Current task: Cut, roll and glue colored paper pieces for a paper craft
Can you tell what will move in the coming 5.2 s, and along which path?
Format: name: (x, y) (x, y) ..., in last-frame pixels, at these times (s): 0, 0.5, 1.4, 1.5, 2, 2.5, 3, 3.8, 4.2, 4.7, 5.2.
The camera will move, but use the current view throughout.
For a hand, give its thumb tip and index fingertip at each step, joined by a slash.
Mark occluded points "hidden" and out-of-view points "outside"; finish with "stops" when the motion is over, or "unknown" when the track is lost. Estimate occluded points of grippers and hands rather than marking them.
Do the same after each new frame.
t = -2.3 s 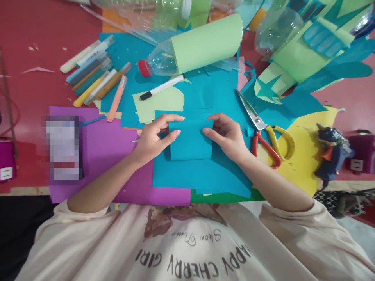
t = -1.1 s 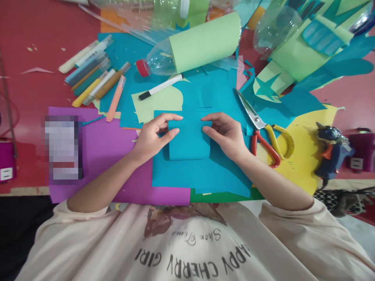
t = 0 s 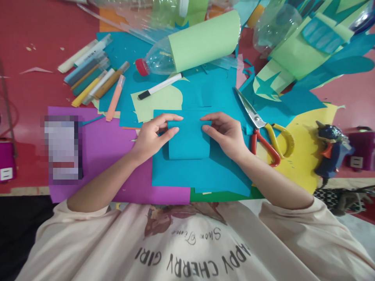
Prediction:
small teal paper sheet: (189, 139) (190, 139) (190, 139) (190, 139) (188, 152) (195, 131) (188, 123) (193, 115) (192, 115) stops
left hand: (178, 128)/(182, 122) (179, 129)/(183, 122) (178, 129)/(182, 122) (178, 129)/(182, 122) (182, 138)/(189, 134) (179, 137)/(181, 112) (168, 116)/(158, 99) (170, 119)/(167, 119) (172, 118)/(171, 121) (170, 120)/(172, 110) (171, 124)/(171, 103)
right hand: (200, 126)/(199, 123) (201, 126)/(199, 124) (200, 126)/(199, 124) (199, 126)/(199, 124) (194, 138)/(196, 141) (210, 119)/(214, 126) (207, 120)/(211, 129) (213, 115)/(215, 122) stops

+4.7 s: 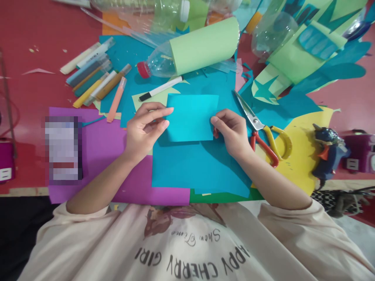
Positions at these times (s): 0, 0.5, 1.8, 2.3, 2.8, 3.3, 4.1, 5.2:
small teal paper sheet: (192, 118) (191, 119) (193, 115) (196, 114) (196, 112) (201, 126) (187, 127) (183, 126)
scissors with red and yellow handles: (258, 126) (258, 126) (258, 126) (258, 126) (258, 126) (258, 126) (258, 126) (261, 145)
left hand: (171, 122)/(173, 112) (172, 126)/(172, 105) (170, 127)/(175, 112) (176, 137)/(175, 102) (178, 136)/(169, 94) (171, 136)/(174, 147) (176, 129)/(182, 121) (171, 137)/(178, 123)
right hand: (211, 117)/(213, 125) (211, 118)/(213, 125) (213, 116)/(215, 123) (217, 113)/(219, 121) (216, 115)/(216, 123) (217, 113)/(222, 126) (232, 114)/(229, 110) (258, 164)/(257, 147)

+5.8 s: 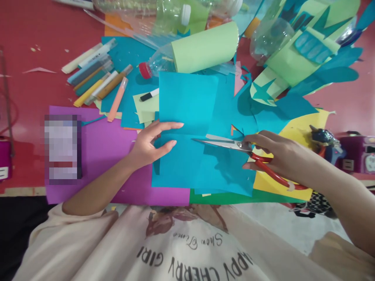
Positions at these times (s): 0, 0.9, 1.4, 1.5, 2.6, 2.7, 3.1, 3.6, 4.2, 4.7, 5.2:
small teal paper sheet: (185, 129) (187, 129) (188, 129) (188, 129) (188, 129) (188, 129) (188, 128) (189, 131) (190, 132) (192, 134) (193, 131)
scissors with red and yellow handles: (243, 146) (239, 145) (239, 145) (239, 145) (240, 145) (240, 145) (242, 146) (239, 148) (237, 148) (232, 149) (232, 148)
left hand: (174, 141)/(181, 127) (176, 142)/(183, 129) (176, 141)/(182, 129) (176, 142)/(182, 129) (177, 142)/(183, 129) (177, 141)/(182, 129) (177, 141)/(183, 128) (178, 143)/(187, 129) (179, 145)/(187, 129) (180, 145)/(190, 132) (177, 144)/(188, 129)
right hand: (244, 165)/(242, 146) (240, 163)/(236, 145) (240, 162)/(235, 144) (239, 162)/(235, 144) (241, 163)/(236, 145) (242, 163)/(236, 145) (243, 162)/(239, 145) (240, 164)/(234, 145) (239, 164)/(234, 147) (233, 167)/(228, 147) (232, 164)/(226, 146)

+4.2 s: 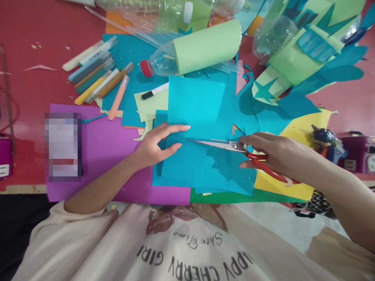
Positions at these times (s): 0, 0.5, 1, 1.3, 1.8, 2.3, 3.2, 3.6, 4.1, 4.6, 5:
small teal paper sheet: (192, 131) (193, 133) (194, 129) (191, 133) (194, 132) (192, 134) (193, 116) (203, 119) (200, 147) (195, 118) (211, 103)
scissors with red and yellow handles: (238, 147) (233, 148) (233, 147) (232, 148) (226, 148) (225, 147) (248, 145) (256, 130) stops
teal paper offcut: hidden hidden hidden hidden hidden hidden (185, 161) (177, 188) (177, 188) (177, 188) (177, 175)
left hand: (180, 143)/(188, 128) (181, 144)/(191, 131) (178, 142)/(190, 128) (179, 144)/(191, 127) (181, 147)/(193, 129) (182, 148)/(195, 129) (183, 143)/(194, 127) (187, 144)/(199, 135) (186, 152)/(191, 134) (173, 133)/(173, 129) (186, 170)/(197, 141)
right hand: (240, 163)/(235, 146) (234, 166)/(229, 146) (233, 163)/(228, 145) (233, 165)/(228, 146) (227, 165)/(223, 147) (226, 164)/(222, 146) (247, 159)/(246, 148) (261, 145)/(258, 132) (222, 148)/(212, 127) (207, 119)/(212, 118) (217, 111)/(220, 108)

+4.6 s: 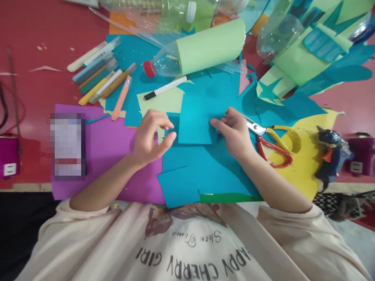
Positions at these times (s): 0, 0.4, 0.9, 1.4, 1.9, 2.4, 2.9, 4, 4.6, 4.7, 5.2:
small teal paper sheet: (197, 119) (213, 103) (192, 131) (191, 149) (191, 148) (193, 145) (192, 145) (191, 143) (192, 143) (192, 143) (189, 149)
teal paper offcut: (179, 187) (179, 175) (176, 166) hidden hidden hidden hidden hidden hidden hidden hidden
left hand: (175, 134)/(175, 130) (188, 170)/(199, 141) (184, 121)/(185, 111) (184, 133)/(194, 130) (185, 139)/(197, 139) (190, 137)/(191, 131) (188, 137)/(191, 134) (190, 137)/(191, 134) (189, 134)/(189, 132) (189, 134)/(189, 133) (194, 143)/(192, 142)
right hand: (209, 120)/(214, 119) (219, 111)/(222, 108) (202, 132)/(205, 127) (195, 133)/(192, 134) (195, 136)/(189, 137) (196, 138)/(191, 134) (196, 138)/(192, 137) (198, 136)/(193, 136) (200, 136)/(195, 135) (201, 135)/(196, 135) (194, 143)/(189, 141)

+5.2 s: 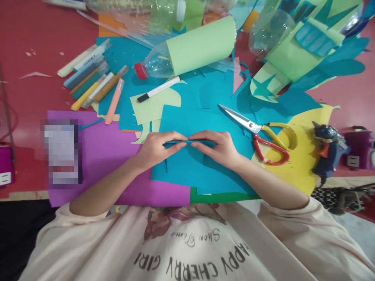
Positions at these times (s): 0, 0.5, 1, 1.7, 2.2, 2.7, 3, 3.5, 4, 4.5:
left hand: (189, 144)/(188, 143) (184, 141)/(186, 139) (182, 137)/(183, 134) (180, 136)/(181, 135) (183, 139)/(185, 136) (182, 139)/(184, 135) (186, 141)/(186, 138) (185, 139)/(186, 137) stops
right hand: (190, 144)/(185, 143) (193, 140)/(189, 142) (196, 134)/(193, 137) (197, 136)/(194, 137) (194, 138)/(190, 138) (197, 136)/(193, 138) (190, 139)/(187, 141) (190, 139)/(188, 140) (191, 139)/(188, 138) (192, 141)/(188, 137)

